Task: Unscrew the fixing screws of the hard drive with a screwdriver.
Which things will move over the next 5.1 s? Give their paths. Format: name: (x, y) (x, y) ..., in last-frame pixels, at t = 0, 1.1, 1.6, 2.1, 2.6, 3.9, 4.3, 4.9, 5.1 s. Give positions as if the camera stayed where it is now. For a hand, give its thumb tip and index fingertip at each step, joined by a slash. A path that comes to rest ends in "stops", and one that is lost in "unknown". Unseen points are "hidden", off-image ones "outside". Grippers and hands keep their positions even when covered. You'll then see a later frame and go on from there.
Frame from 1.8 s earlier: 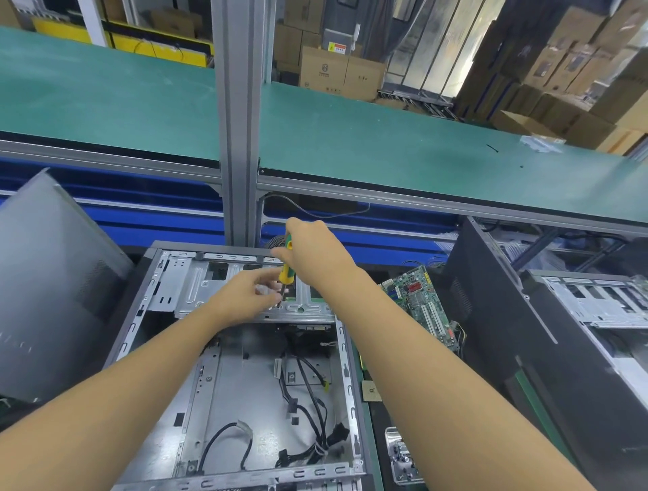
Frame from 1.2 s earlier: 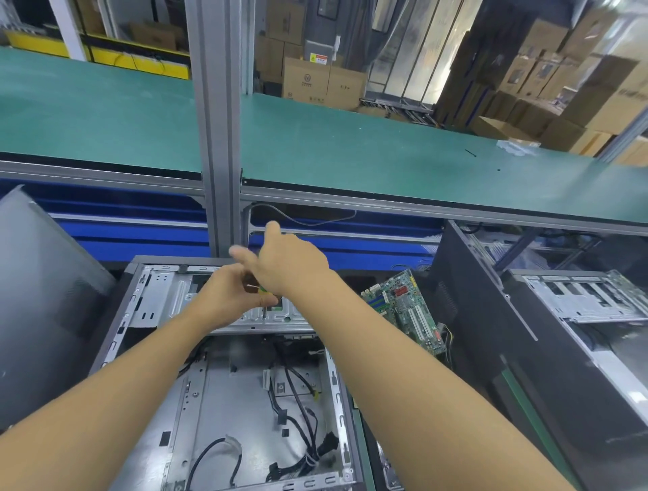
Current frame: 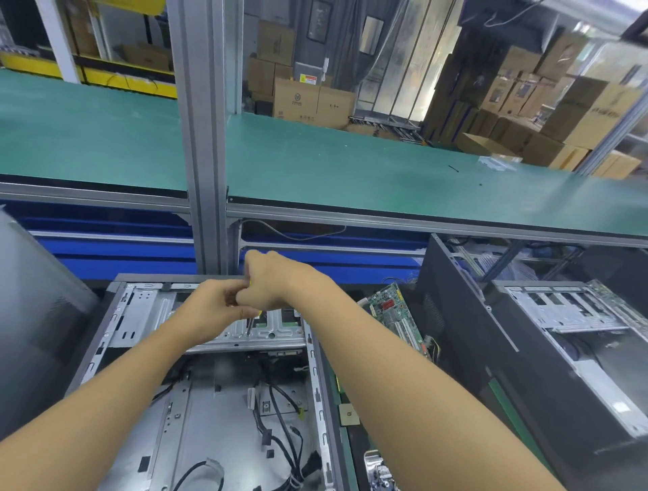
green and yellow screwdriver: (250, 315) (252, 315) (251, 306) (252, 309) (252, 313) (246, 299) (249, 300) stops
left hand: (256, 314)/(260, 304) (270, 311)/(264, 301) (265, 312)/(263, 305) (257, 302)/(251, 290) (261, 303)/(253, 293) (264, 304)/(252, 290) (263, 306)/(254, 288) (263, 306)/(263, 290) (255, 306)/(257, 289)
right hand: (243, 293)/(251, 274) (252, 277)/(256, 264) (251, 266)/(265, 262) (239, 261)/(261, 263) (238, 260)/(265, 259) (236, 255)/(265, 259) (233, 253)/(264, 256) (240, 260)/(258, 260) (235, 277)/(236, 270)

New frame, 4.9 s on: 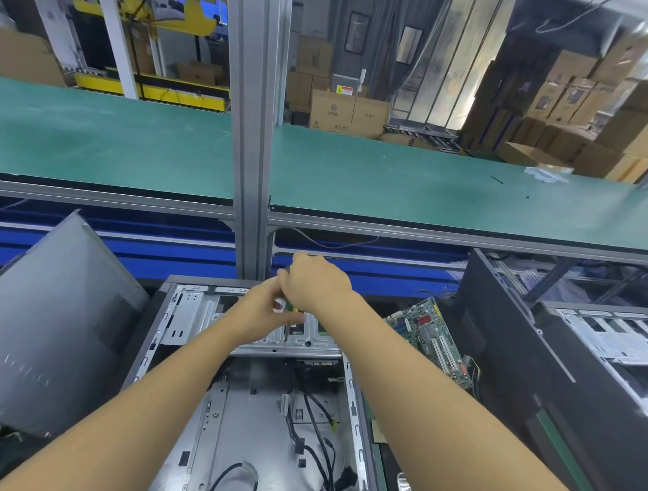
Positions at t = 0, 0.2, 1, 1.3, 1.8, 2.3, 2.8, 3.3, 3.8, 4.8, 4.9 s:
green and yellow screwdriver: (295, 309) (294, 309) (293, 309) (295, 308) (290, 309) (287, 304) (299, 265) (325, 282) (346, 290) (511, 367) (490, 351)
left hand: (303, 315)/(304, 299) (295, 314)/(298, 297) (299, 353)/(296, 356) (298, 353)/(296, 353) (297, 351)/(296, 356) (297, 352)/(294, 356) (297, 352)/(295, 356) (303, 360)/(291, 383) (320, 347)/(324, 343) (448, 414)/(461, 419) (442, 398)/(459, 394)
right hand: (284, 268)/(299, 269) (279, 285)/(279, 278) (290, 279)/(296, 268) (284, 265)/(302, 265) (286, 284)/(279, 271) (287, 290)/(278, 274) (292, 262)/(288, 247) (327, 252)/(327, 239) (351, 257)/(354, 246) (515, 332)/(528, 321) (493, 316)/(515, 314)

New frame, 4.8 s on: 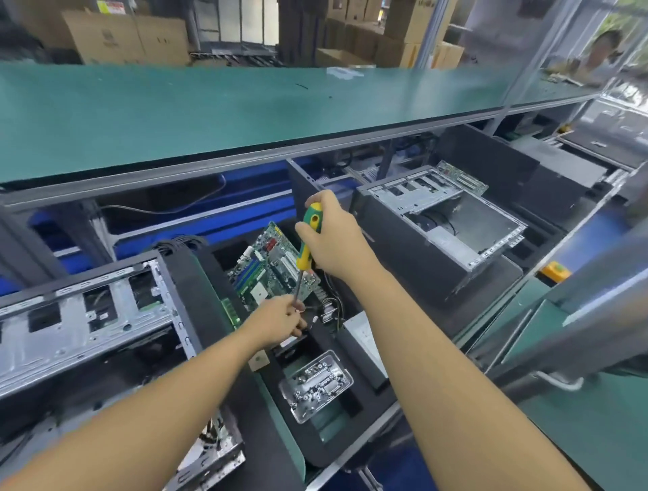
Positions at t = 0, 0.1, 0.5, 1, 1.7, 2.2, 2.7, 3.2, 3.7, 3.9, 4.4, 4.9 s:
green and yellow screwdriver: (306, 253) (285, 248) (172, 235) (134, 243) (137, 241) (125, 250) (126, 253) (130, 256) stops
left hand: (293, 315)/(304, 313) (279, 305)/(292, 295) (138, 286)/(148, 280) (148, 292)/(149, 282) (151, 284)/(149, 282) (137, 287)/(150, 282) (128, 295)/(142, 281) (134, 351)/(141, 384) (128, 330)/(132, 328) (127, 330)/(131, 327) (129, 335)/(133, 323) (130, 335)/(131, 326)
right hand: (299, 221)/(307, 207) (276, 215)/(295, 205) (160, 201)/(179, 192) (116, 224)/(130, 212) (113, 226)/(130, 210) (101, 234)/(112, 216) (107, 241)/(111, 224) (84, 214)/(118, 206) (81, 232)/(115, 217) (110, 216)/(125, 214) (104, 219)/(122, 217) (111, 225)/(114, 215)

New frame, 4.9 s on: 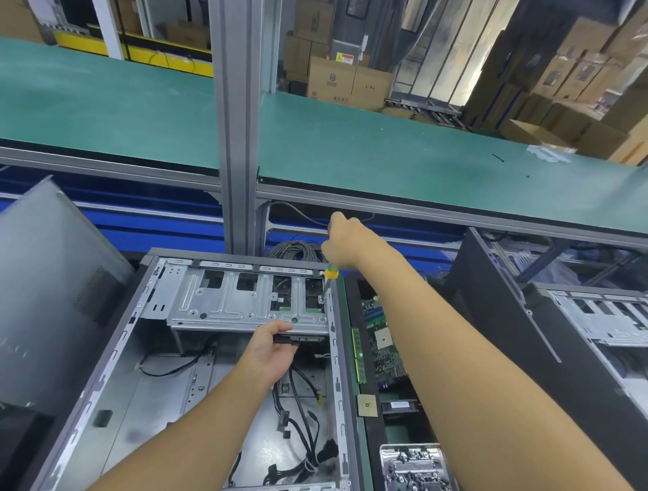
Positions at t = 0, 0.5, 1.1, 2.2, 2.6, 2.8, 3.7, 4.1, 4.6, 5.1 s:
left hand: (297, 329)/(298, 321) (296, 329)/(295, 323) (296, 328)/(296, 320) (296, 330)/(294, 323) (296, 329)/(294, 322) (296, 329)/(295, 321) (296, 330)/(294, 323) (296, 329)/(294, 322) (291, 323)/(280, 341) (321, 319)/(316, 300)
right hand: (334, 241)/(334, 233) (334, 251)/(332, 243) (326, 243)/(349, 234) (340, 251)/(338, 242) (338, 248)/(333, 237) (322, 237)/(340, 232) (327, 238)/(343, 236) (335, 253)/(334, 236) (340, 240)/(342, 228) (338, 238)/(344, 231)

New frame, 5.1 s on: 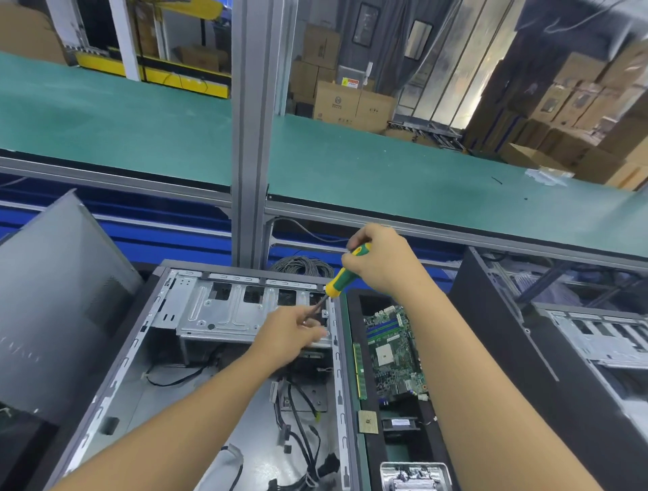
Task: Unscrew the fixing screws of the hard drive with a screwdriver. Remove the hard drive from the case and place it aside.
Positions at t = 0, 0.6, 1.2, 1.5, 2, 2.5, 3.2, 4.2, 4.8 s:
green and yellow screwdriver: (339, 282) (446, 348) (462, 388) (412, 328) (325, 327) (340, 340) (329, 400) outside outside
hard drive with green circuit board: (303, 351) (303, 351) (303, 351) (303, 351) (301, 354) (301, 376) (262, 375) (507, 474) (506, 480)
left hand: (326, 331)/(321, 313) (420, 430)/(417, 445) (441, 446)/(440, 464) (369, 371)/(376, 375) (294, 349)/(294, 347) (295, 368)/(292, 362) (245, 381)/(264, 361) (462, 432)/(462, 433) (440, 439)/(440, 442)
right hand: (344, 253)/(350, 248) (446, 314)/(460, 314) (467, 362)/(480, 363) (427, 306)/(440, 313) (333, 338)/(329, 328) (344, 351)/(337, 329) (309, 348)/(308, 359) outside outside

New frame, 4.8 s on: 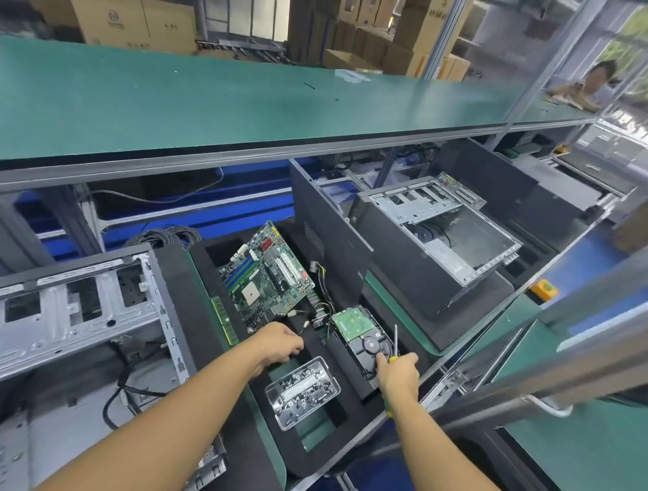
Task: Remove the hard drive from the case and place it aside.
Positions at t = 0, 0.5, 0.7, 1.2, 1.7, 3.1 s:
green and yellow screwdriver: (394, 364) (302, 334) (242, 323) (90, 393) outside outside
left hand: (298, 343)/(301, 345) (287, 319)/(290, 320) (228, 304)/(236, 296) (45, 385)/(57, 381) outside outside
right hand: (382, 355)/(399, 365) (298, 327)/(293, 320) (231, 313)/(238, 300) (66, 388)/(73, 374) outside outside

